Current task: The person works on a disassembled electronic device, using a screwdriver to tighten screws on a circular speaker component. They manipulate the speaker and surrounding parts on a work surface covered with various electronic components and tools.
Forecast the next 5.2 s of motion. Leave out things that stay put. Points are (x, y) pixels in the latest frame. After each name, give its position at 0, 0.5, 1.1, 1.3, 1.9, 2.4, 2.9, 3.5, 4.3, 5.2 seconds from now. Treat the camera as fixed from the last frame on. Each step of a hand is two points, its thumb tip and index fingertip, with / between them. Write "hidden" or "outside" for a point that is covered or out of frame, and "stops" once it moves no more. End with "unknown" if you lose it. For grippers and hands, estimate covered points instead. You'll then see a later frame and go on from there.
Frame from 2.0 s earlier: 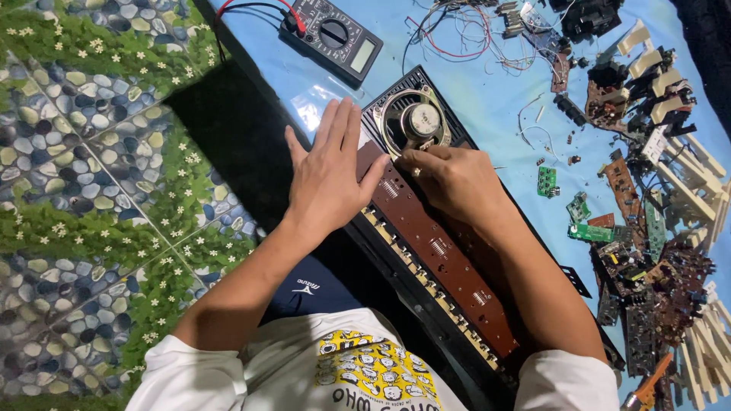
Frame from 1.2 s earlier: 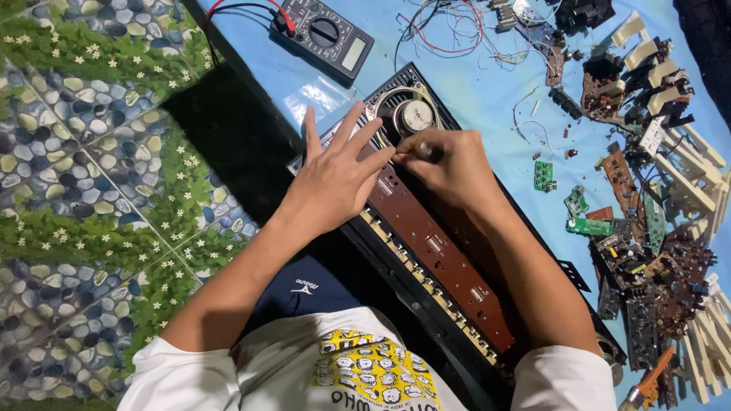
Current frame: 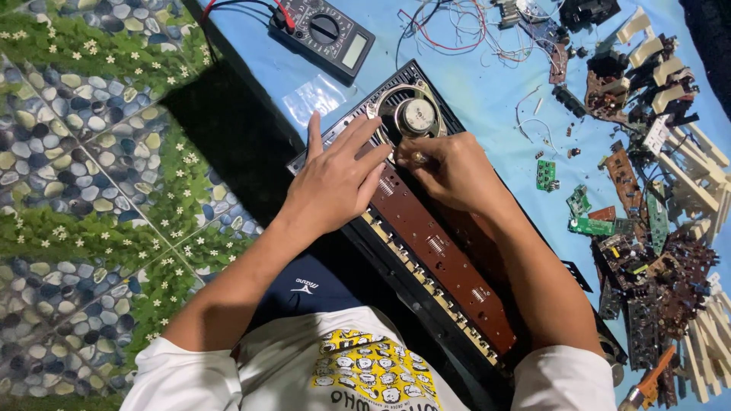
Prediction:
screwdriver with clear handle and brass cap: (416, 158) (415, 151) (434, 139) (434, 139) (436, 137) (438, 140) (438, 141) (408, 170) stops
right hand: (417, 169)/(400, 153) (412, 167)/(410, 156) (406, 160)/(423, 158) (404, 160)/(422, 158) (405, 159)/(423, 155) (404, 161)/(425, 158) (402, 162)/(423, 159) (415, 168)/(399, 161) (413, 163)/(404, 160) (411, 170)/(405, 167)

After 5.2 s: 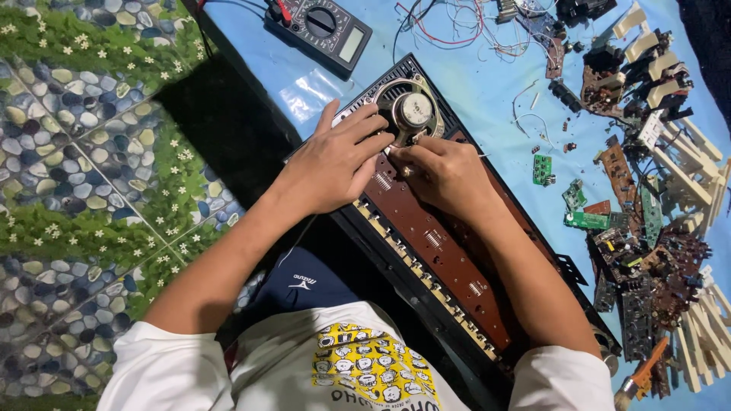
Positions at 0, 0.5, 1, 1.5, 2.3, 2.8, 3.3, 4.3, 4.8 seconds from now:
screwdriver with clear handle and brass cap: (405, 169) (408, 160) (409, 163) (411, 160) (479, 137) (443, 160) stops
right hand: (408, 165)/(402, 161) (403, 160)/(399, 152) (408, 165)/(402, 159) (402, 162)/(402, 153) (477, 123)/(467, 126) (415, 156)/(422, 150) stops

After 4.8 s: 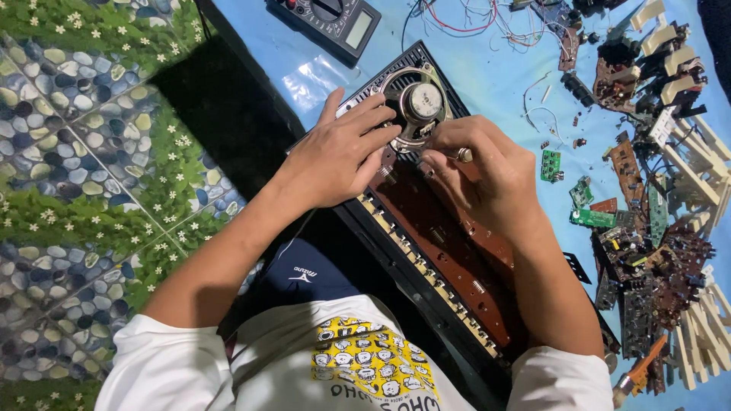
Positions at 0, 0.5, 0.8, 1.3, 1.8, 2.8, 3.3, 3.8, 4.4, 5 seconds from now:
screwdriver with clear handle and brass cap: (452, 152) (450, 150) (450, 150) (452, 152) (465, 141) (503, 103) (503, 105) (503, 105) (500, 98) (498, 107)
left hand: (378, 144)/(396, 133) (378, 156)/(397, 148) (380, 155)/(399, 147) (381, 155)/(401, 144) (379, 156)/(397, 148) (382, 161)/(392, 150) stops
right hand: (425, 148)/(433, 146) (424, 145)/(431, 146) (426, 144)/(430, 144) (423, 145)/(433, 146) (463, 127)/(463, 139) (512, 80)/(516, 88) (509, 82)/(514, 92) (511, 84)/(518, 92) (498, 67)/(519, 98) (492, 91)/(512, 100)

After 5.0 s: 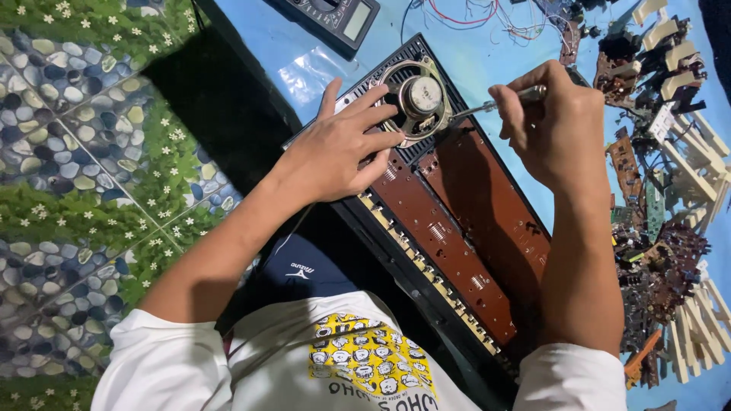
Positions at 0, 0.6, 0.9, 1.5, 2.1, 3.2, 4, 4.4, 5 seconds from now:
screwdriver with clear handle and brass cap: (500, 103) (494, 51) (486, 50) (485, 41) (474, 28) (472, 19) (471, 12) (468, 15) (474, 14)
right hand: (495, 87)/(515, 96) (497, 35)/(515, 33) (491, 25)/(507, 39) (493, 14)/(512, 31) (473, 9)/(490, 5) (469, 29)/(471, 11) (463, 25)/(464, 7) (457, 15)/(474, 2) (468, 12)/outside

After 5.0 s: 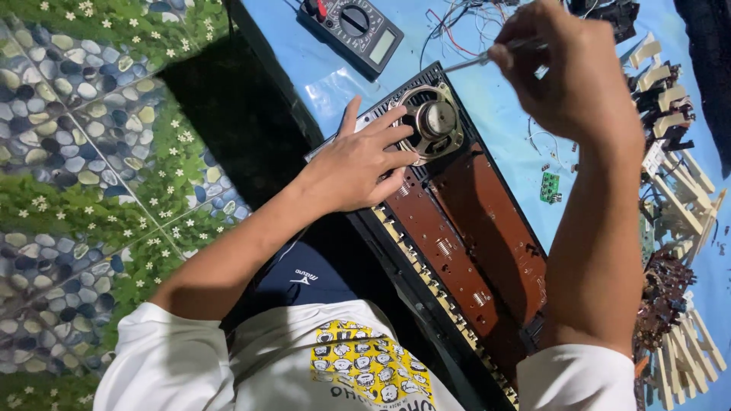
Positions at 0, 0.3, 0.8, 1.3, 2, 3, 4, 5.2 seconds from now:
screwdriver with clear handle and brass cap: (497, 53) (470, 82) (466, 84) (451, 78) hidden (445, 66) hidden (437, 115)
left hand: (398, 173)/(406, 163) (398, 174)/(403, 165) (381, 165)/(384, 125) (374, 160)/(372, 129) stops
right hand: (492, 50)/(509, 32) (455, 87)/(465, 74) (446, 94)/(459, 77) (430, 81)/(451, 73) (436, 69)/(458, 68) (431, 71)/(441, 60) (425, 80)/(432, 71) (432, 130)/(437, 92)

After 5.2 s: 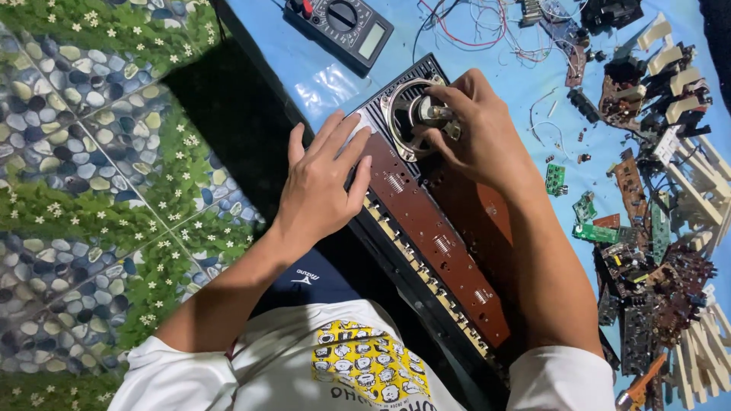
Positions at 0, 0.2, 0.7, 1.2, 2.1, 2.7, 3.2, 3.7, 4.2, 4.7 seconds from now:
screwdriver with clear handle and brass cap: (435, 113) (434, 114) (435, 117) (452, 111) (424, 172) (444, 166) (430, 168) (429, 176) (416, 184) (418, 173)
right hand: (431, 129)/(433, 90) (428, 131)/(432, 91) (426, 127)/(431, 89) (421, 127)/(437, 80) (420, 165)/(411, 156) (438, 162)/(432, 157) (421, 160)/(415, 161) (421, 166)/(413, 161) (428, 162)/(404, 155) (422, 167)/(412, 158)

